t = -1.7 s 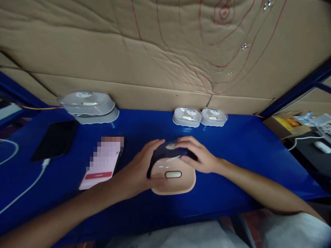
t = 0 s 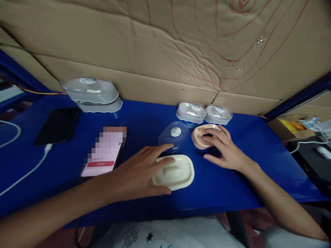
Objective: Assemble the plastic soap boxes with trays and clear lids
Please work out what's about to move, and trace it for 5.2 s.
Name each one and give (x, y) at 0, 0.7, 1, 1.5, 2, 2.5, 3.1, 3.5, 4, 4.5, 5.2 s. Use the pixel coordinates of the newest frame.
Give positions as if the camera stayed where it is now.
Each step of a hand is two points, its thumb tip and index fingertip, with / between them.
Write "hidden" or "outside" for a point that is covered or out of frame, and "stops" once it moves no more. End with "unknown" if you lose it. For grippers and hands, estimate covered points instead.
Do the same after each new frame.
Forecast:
peach soap box shell: (206, 137) (218, 130) (207, 138) (201, 144) (178, 160) (174, 164) (172, 163) (174, 160) (174, 163) (173, 163) (175, 164)
clear lid with sticker: (173, 135) (176, 132) (167, 128) (167, 128) (167, 128) (167, 128) (194, 136) (177, 157) (177, 161) (176, 160) (178, 162)
cream soap tray: (174, 172) (172, 161) (170, 150) (170, 163) (173, 161) (176, 161) (174, 159) (177, 157) (178, 161) stops
left hand: (165, 190)/(175, 164) (162, 176)/(169, 150) (166, 165)/(165, 141) (160, 181)/(170, 155) (173, 182)/(170, 140) (169, 164)/(167, 141) (165, 147)/(173, 144) (162, 140)/(176, 146) (163, 144)/(178, 147) (163, 145)/(176, 145) (163, 146)/(175, 145)
right hand: (204, 160)/(199, 143) (191, 142)/(183, 124) (212, 158)/(205, 134) (204, 158)/(198, 136) (184, 183)/(180, 144) (189, 178)/(180, 139) (191, 150)/(190, 127) (185, 187)/(182, 147) (182, 189)/(174, 156) (182, 188)/(176, 158) (182, 181)/(171, 162)

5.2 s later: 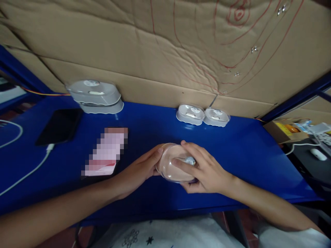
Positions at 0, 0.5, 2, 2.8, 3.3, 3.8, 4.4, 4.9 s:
peach soap box shell: (176, 163) (174, 161) (174, 161) (225, 141) (235, 123) (221, 122) (221, 121) (227, 120)
clear lid with sticker: (178, 162) (177, 160) (177, 159) (227, 139) (237, 120) (222, 119) (222, 119) (229, 117)
cream soap tray: (177, 163) (176, 160) (176, 160) (227, 143) (236, 124) (221, 123) (221, 123) (228, 121)
left hand: (164, 147)/(175, 146) (163, 145)/(173, 145) (165, 146)/(174, 146) (168, 158)/(173, 154) (170, 166)/(175, 166) (171, 169)/(176, 169) (169, 170)/(175, 171) (169, 166)/(176, 164)
right hand: (182, 181)/(172, 161) (180, 182)/(173, 159) (182, 184)/(175, 158) (232, 149)/(228, 134) (238, 127)/(238, 117) (221, 131)/(222, 116) (220, 131)/(221, 117) (229, 126)/(229, 115)

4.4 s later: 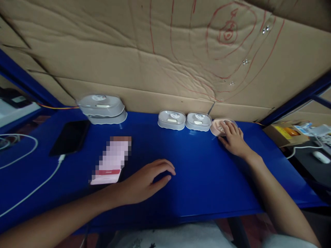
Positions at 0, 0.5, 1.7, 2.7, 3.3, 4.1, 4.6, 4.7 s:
peach soap box shell: (219, 128) (226, 126) (200, 126) stops
clear lid with sticker: (220, 125) (227, 123) (201, 123) stops
cream soap tray: (220, 129) (227, 127) (200, 127) stops
gray soap box shell: (171, 121) (171, 121) (171, 164) (171, 160) (176, 159) (194, 161) (195, 161) (193, 162)
clear lid with sticker: (172, 116) (172, 116) (173, 159) (191, 139) (213, 144) stops
cream soap tray: (172, 121) (172, 121) (172, 162) (171, 159) (174, 177) (161, 151) stops
left hand: (170, 178)/(176, 179) (170, 173)/(177, 171) (167, 179)/(172, 148) (166, 174)/(163, 139) (171, 184)/(167, 142) (159, 166)/(158, 149) stops
right hand: (219, 137)/(220, 123) (228, 131)/(228, 121) (177, 183)/(170, 160) (195, 149)/(192, 135) (182, 177)/(177, 162) (198, 159)/(191, 146) (197, 164)/(192, 149) (193, 176)/(187, 155)

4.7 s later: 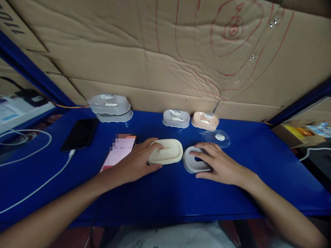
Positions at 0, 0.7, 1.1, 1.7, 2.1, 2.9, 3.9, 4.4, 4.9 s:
gray soap box shell: (197, 160) (181, 164) (182, 166) (182, 166) (178, 158) (176, 155) (181, 160) stops
clear lid with sticker: (216, 138) (216, 138) (216, 138) (216, 138) (216, 138) (210, 140) (183, 157) stops
cream soap tray: (165, 152) (168, 165) (174, 165) (174, 165) (172, 158) (177, 154) (181, 158) (182, 161) (183, 161)
left hand: (161, 164)/(164, 149) (177, 183)/(173, 142) (176, 185)/(176, 144) (176, 181)/(178, 149) (172, 176)/(166, 133) (171, 170)/(169, 139) (175, 177)/(173, 143) (176, 181)/(176, 143) (176, 180)/(175, 143)
right hand: (197, 174)/(191, 153) (185, 185)/(180, 156) (184, 190)/(177, 163) (185, 190)/(177, 163) (185, 180)/(177, 157) (214, 152)/(212, 134) (187, 181)/(184, 149) stops

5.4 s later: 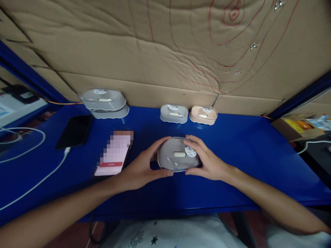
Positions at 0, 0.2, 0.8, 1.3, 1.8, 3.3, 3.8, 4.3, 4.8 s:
gray soap box shell: (178, 155) (178, 155) (194, 149) (240, 125) (212, 119) (192, 116) stops
clear lid with sticker: (180, 152) (180, 152) (195, 146) (241, 122) (213, 115) (193, 112) stops
cream soap tray: (179, 154) (179, 154) (193, 148) (241, 126) (212, 119) (192, 116) stops
gray soap box shell: (174, 114) (174, 114) (174, 114) (174, 114) (175, 148) (179, 153) (176, 153) (181, 158) (185, 168)
clear lid with sticker: (174, 110) (174, 110) (174, 110) (174, 110) (175, 143) (179, 150) (180, 158) (174, 204) (197, 138)
cream soap tray: (174, 114) (174, 114) (174, 114) (174, 114) (175, 146) (178, 151) (174, 156) (170, 162) (172, 156)
left hand: (175, 173)/(172, 138) (174, 173)/(172, 139) (172, 163)/(171, 139) (170, 141)/(175, 124) (168, 158)/(173, 140) (174, 164)/(166, 133) (175, 168)/(168, 136) (177, 175)/(175, 143) (176, 189)/(182, 153)
right hand: (185, 176)/(183, 141) (185, 175)/(183, 142) (197, 167)/(191, 138) (241, 133)/(243, 121) (217, 125)/(216, 113) (189, 163)/(183, 144) (187, 170)/(177, 151) (185, 170)/(173, 159) (208, 133)/(200, 125)

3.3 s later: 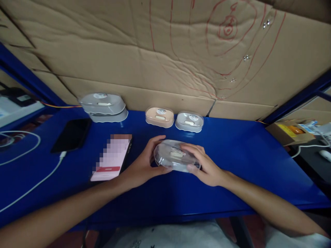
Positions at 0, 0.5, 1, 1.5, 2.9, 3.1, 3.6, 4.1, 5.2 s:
gray soap box shell: (177, 157) (175, 157) (179, 163) (183, 173) (193, 142) (187, 147) (175, 163) (168, 151) (174, 156)
clear lid with sticker: (177, 154) (178, 162) (173, 209) (195, 142) (206, 142) (206, 142) (206, 142) (196, 138) (177, 152)
cream soap tray: (177, 155) (173, 161) (169, 166) (170, 161) (168, 157) (165, 157) (175, 161) (169, 149) (177, 154)
left hand: (172, 168)/(164, 137) (173, 173)/(166, 140) (175, 180)/(173, 147) (174, 194)/(181, 158) (163, 156)/(162, 140) (164, 149)/(169, 146) (164, 153)/(174, 147) (157, 142)/(164, 140) (163, 146)/(175, 143)
right hand: (188, 168)/(182, 148) (185, 175)/(175, 156) (183, 174)/(171, 164) (205, 137)/(198, 130) (201, 164)/(198, 141) (196, 169)/(191, 141) (188, 176)/(178, 150) (195, 149)/(194, 129) (180, 174)/(179, 145)

